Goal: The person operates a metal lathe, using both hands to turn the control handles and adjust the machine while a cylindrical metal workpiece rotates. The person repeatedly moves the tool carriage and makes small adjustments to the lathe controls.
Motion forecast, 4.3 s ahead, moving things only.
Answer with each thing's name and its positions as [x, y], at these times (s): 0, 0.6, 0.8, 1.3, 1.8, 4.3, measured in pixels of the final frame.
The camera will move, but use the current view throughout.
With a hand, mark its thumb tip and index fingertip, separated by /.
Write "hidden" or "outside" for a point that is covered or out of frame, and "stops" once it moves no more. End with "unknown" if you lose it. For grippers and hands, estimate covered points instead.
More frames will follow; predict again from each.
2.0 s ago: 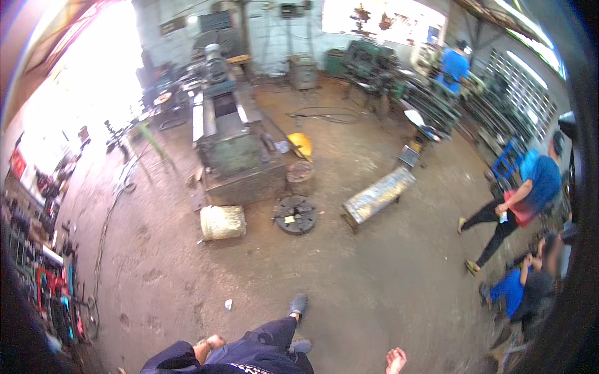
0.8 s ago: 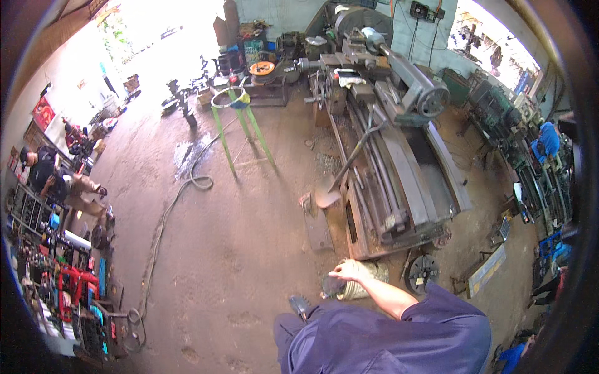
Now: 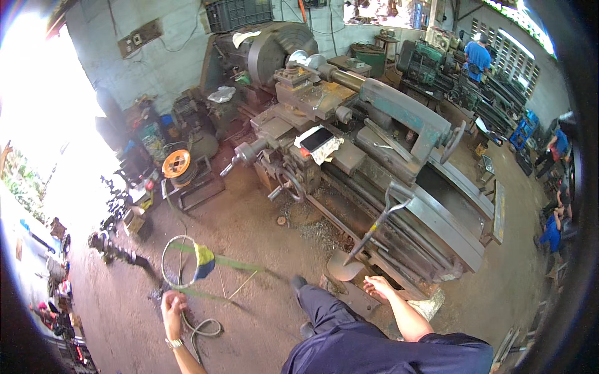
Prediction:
cross-slide dial with crank handle: [243, 154] [243, 154] [243, 154] [246, 166] [241, 148] [245, 161]
left hand: [178, 300]/[179, 297] [211, 183]/[212, 180] [228, 163]/[229, 161] [251, 169]/[253, 167] [250, 152]/[248, 159] [254, 164]/[247, 162]
right hand: [366, 278]/[364, 283] [299, 192]/[305, 206] [298, 196]/[304, 208] [299, 245]/[297, 257] [307, 268]/[304, 276] [196, 66]/[196, 52]

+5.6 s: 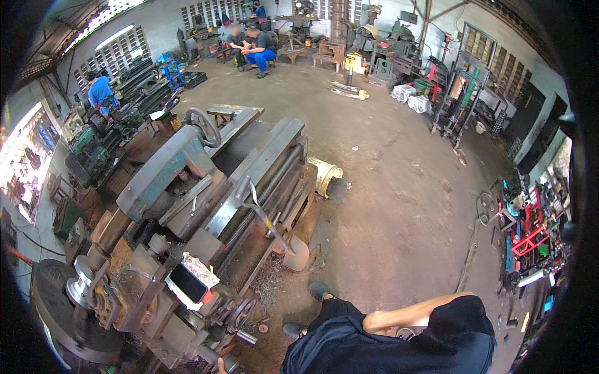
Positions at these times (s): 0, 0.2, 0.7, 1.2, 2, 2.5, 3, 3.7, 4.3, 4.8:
left hand: [220, 359]/[234, 366] [217, 358]/[230, 364] [217, 361]/[223, 366] [225, 358]/[227, 370] [232, 353]/[229, 366] [232, 359]/[230, 368] [228, 359]/[228, 368] stops
right hand: [389, 336]/[390, 333] [395, 323]/[393, 324] [399, 297]/[398, 293] [383, 258]/[385, 256] [370, 283]/[373, 277] [380, 292]/[379, 289] [371, 304]/[373, 299] [382, 297]/[377, 300] [372, 299]/[371, 295] [372, 298]/[371, 297]

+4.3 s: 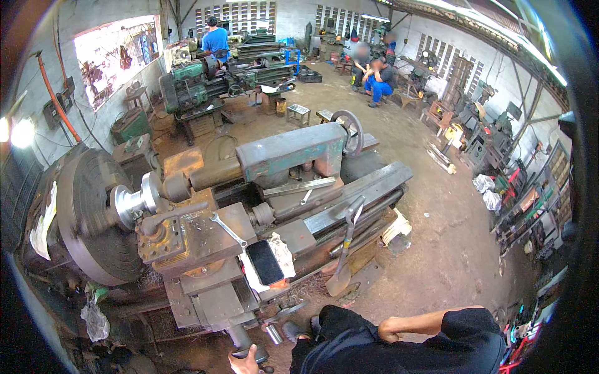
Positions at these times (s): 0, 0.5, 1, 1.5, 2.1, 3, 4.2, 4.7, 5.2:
left hand: [254, 346]/[242, 352] [254, 346]/[245, 353] [258, 346]/[239, 353] [263, 351]/[244, 355] [258, 351]/[238, 359] [258, 349]/[238, 359] [250, 344]/[229, 348] [251, 348]/[247, 350] [251, 349]/[247, 350]
right hand: [404, 346]/[400, 344] [402, 347]/[398, 346] [414, 331]/[411, 329] [414, 321]/[409, 318] [409, 312]/[403, 309] [396, 318]/[389, 315] outside [391, 371]/[387, 370] [396, 364]/[390, 361]

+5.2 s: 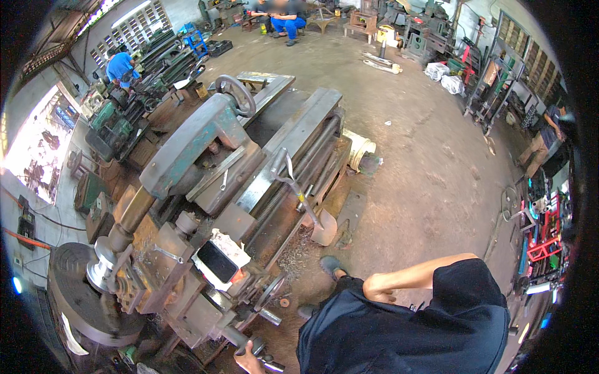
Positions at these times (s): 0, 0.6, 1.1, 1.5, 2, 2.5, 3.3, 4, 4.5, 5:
cross-slide dial with crank handle: [251, 349] [250, 348] [250, 349] [250, 348] [253, 350] [252, 342] [245, 336] [253, 341] stops
left hand: [251, 342]/[251, 343] [252, 343]/[248, 344] [250, 343]/[248, 345] [250, 343]/[248, 345] [255, 344]/[246, 351] [259, 336]/[246, 349] [253, 329]/[246, 343] [257, 332]/[240, 346] stops
right hand: [399, 310]/[396, 304] [393, 295]/[394, 291] [393, 294]/[390, 290] [390, 293]/[390, 289] [393, 282]/[388, 278] [394, 252]/[391, 247] [355, 235]/[351, 231] [387, 236]/[383, 233] [401, 241]/[398, 239] [405, 251]/[402, 247]

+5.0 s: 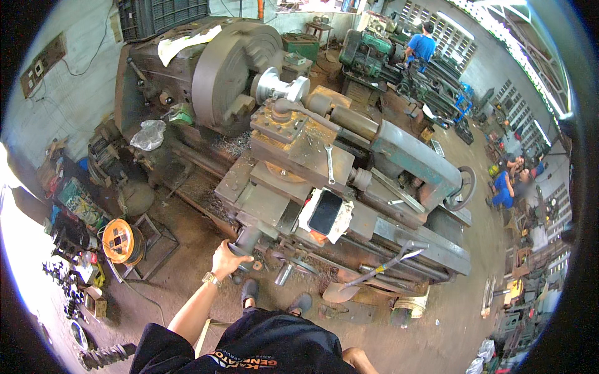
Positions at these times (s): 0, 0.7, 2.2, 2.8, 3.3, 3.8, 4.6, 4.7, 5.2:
right hand: [343, 370]/[344, 366] outside/[331, 370] outside/[337, 370] outside/[336, 371] outside/[335, 372] [341, 372]/[339, 369] [343, 365]/[344, 361] [339, 368]/[338, 362] [317, 274]/[329, 273]

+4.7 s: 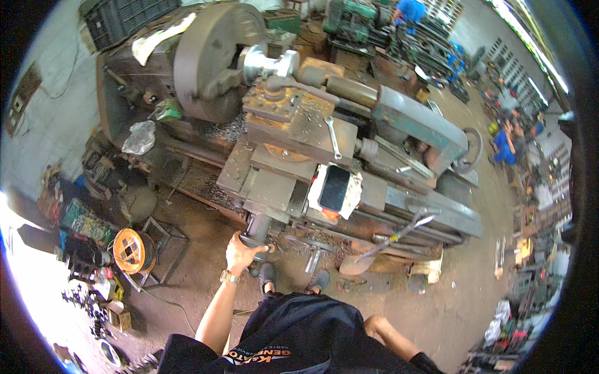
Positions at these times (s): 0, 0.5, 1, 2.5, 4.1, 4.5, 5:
right hand: [365, 344]/[364, 337] [334, 253]/[345, 250] [301, 245]/[312, 233] [299, 245]/[317, 248] [310, 246]/[320, 250] [312, 246]/[323, 248] [302, 243]/[318, 240]

